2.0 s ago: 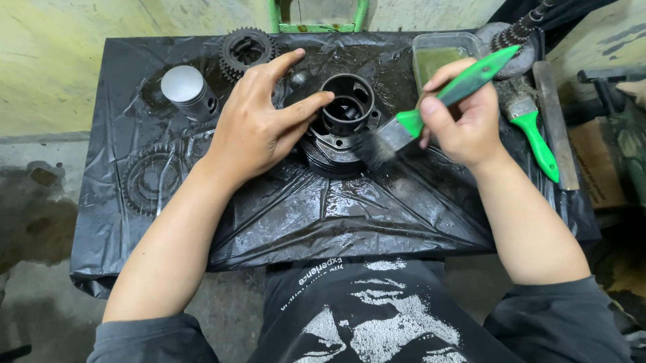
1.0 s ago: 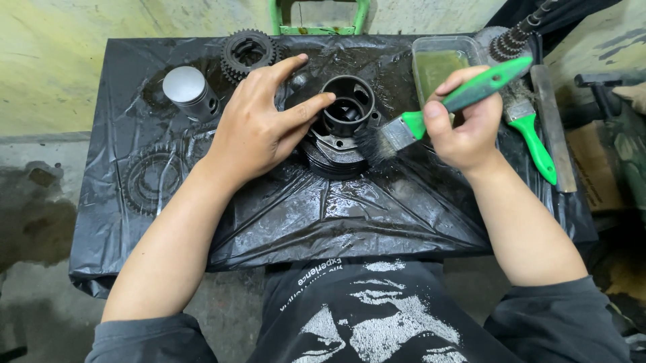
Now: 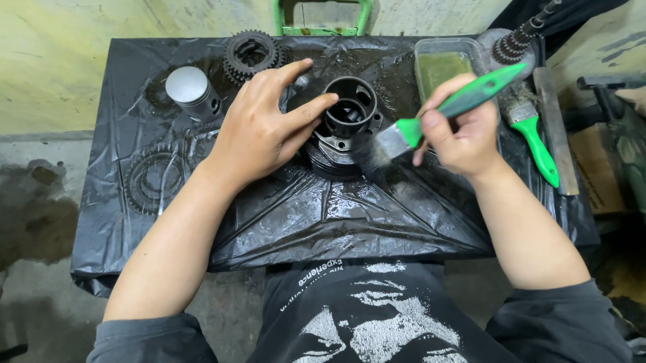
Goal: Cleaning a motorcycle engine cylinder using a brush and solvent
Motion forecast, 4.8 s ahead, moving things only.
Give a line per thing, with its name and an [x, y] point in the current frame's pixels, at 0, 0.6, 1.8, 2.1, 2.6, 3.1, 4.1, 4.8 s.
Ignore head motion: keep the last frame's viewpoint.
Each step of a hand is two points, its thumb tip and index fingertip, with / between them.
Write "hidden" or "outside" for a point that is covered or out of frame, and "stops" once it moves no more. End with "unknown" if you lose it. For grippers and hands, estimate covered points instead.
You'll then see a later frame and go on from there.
paintbrush with green and black handle: [439, 113] [441, 113] [465, 86] [446, 100] [448, 110] [450, 104] [446, 106] [459, 104]
right hand: [426, 115]/[432, 104] [430, 110]/[430, 107] [478, 63]/[472, 67] [453, 79]/[449, 81] [460, 86]/[447, 93] [459, 80]/[449, 91] [453, 88]/[444, 94] [464, 85]/[459, 99]

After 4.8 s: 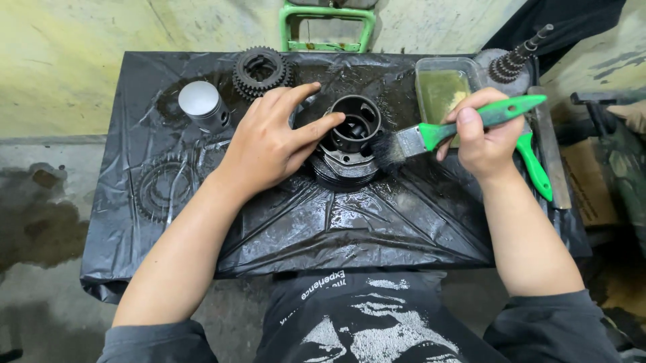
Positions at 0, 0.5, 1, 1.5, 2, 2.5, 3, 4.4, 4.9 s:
paintbrush with green and black handle: [456, 125] [469, 124] [453, 135] [446, 140] [430, 145] [467, 100] [465, 138] [471, 141] [463, 126]
right hand: [461, 108]/[456, 119] [478, 99]/[467, 113] [461, 110]/[452, 126] [447, 120]/[442, 130] [430, 126]/[425, 133] [472, 84]/[471, 89] [474, 128]/[461, 126] [478, 120]/[468, 130] [468, 102]/[458, 113]

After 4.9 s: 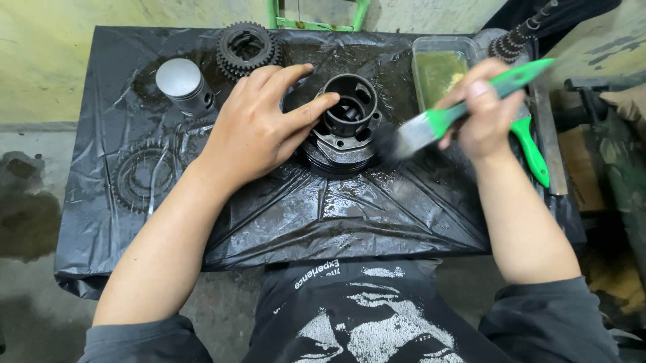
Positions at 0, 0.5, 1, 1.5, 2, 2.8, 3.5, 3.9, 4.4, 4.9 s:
paintbrush with green and black handle: [464, 108] [450, 117] [455, 115] [462, 111] [467, 105] [439, 123] [473, 100] [434, 141] [477, 97] [467, 116]
right hand: [470, 81]/[459, 94] [458, 93]/[441, 105] [458, 91]/[448, 106] [473, 84]/[460, 103] [475, 80]/[463, 95] [438, 101]/[434, 111] [482, 78]/[475, 85] [433, 128]/[423, 132] [488, 77]/[471, 89] [474, 97]/[453, 106]

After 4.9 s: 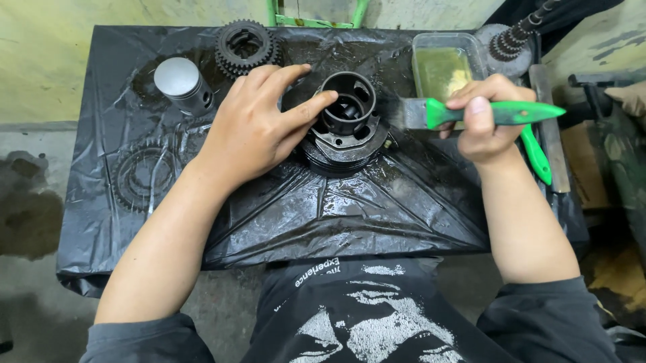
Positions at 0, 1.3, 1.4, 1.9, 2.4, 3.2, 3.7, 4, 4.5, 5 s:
paintbrush with green and black handle: [466, 113] [446, 104] [437, 111] [436, 157] [468, 123] [454, 114] [434, 133] [461, 118] [465, 109] [471, 105]
right hand: [473, 94]/[452, 103] [439, 95]/[429, 92] [437, 101]/[425, 101] [441, 145]/[423, 152] [474, 103]/[458, 115] [456, 91]/[444, 108] [427, 120]/[415, 127] [463, 97]/[449, 113] [465, 88]/[453, 102] [473, 85]/[460, 97]

